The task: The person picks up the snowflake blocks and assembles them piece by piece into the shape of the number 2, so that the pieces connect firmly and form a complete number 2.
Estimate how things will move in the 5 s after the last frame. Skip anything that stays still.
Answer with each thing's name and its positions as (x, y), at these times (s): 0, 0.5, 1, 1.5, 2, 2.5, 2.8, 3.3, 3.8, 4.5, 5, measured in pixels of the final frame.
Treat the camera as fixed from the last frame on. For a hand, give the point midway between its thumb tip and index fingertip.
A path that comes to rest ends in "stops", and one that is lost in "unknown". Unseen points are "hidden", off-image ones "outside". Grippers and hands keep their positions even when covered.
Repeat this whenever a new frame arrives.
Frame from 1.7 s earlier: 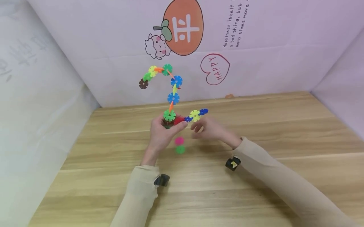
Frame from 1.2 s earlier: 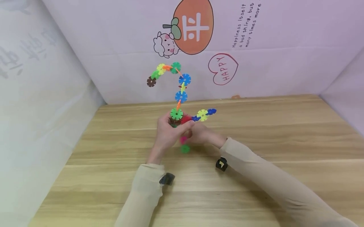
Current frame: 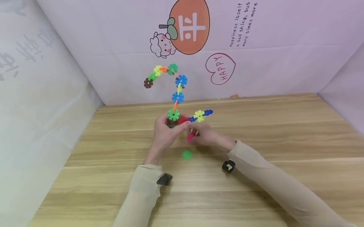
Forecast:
multicolored snowflake block chain: (178, 97) (174, 98) (179, 100) (181, 101) (181, 101) (182, 103) (184, 103) (183, 103) (181, 101) stops
pink snowflake block: (191, 137) (214, 116) (217, 114) stops
right hand: (192, 137) (217, 115) (220, 112) (219, 112) (220, 114) (219, 114) (219, 113) (217, 114) (217, 110) (207, 131) (187, 152)

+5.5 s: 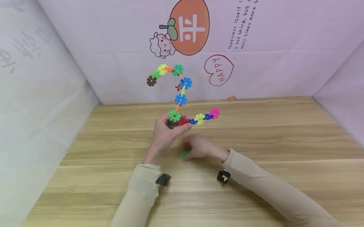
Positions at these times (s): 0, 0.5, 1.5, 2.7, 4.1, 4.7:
green snowflake block: (185, 154) (191, 150) (217, 112) stops
left hand: (192, 120) (192, 120) (189, 120) (190, 121) (193, 120) (184, 110)
right hand: (186, 155) (194, 147) (223, 113) (218, 113) stops

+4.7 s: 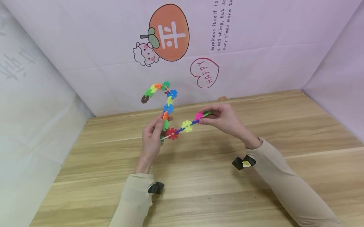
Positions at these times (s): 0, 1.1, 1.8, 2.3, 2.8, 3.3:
multicolored snowflake block chain: (168, 109) (168, 116) (180, 124) (190, 135) (194, 147) (199, 155)
pink snowflake block: (199, 117) (201, 119) (211, 131) (219, 145) (224, 160) (228, 171)
green snowflake block: (206, 113) (209, 116) (219, 127) (228, 142) (233, 158) (237, 169)
left hand: (168, 115) (173, 123) (183, 132) (193, 142) (197, 153) (201, 160)
right hand: (203, 118) (205, 122) (214, 133) (222, 147) (227, 164) (232, 173)

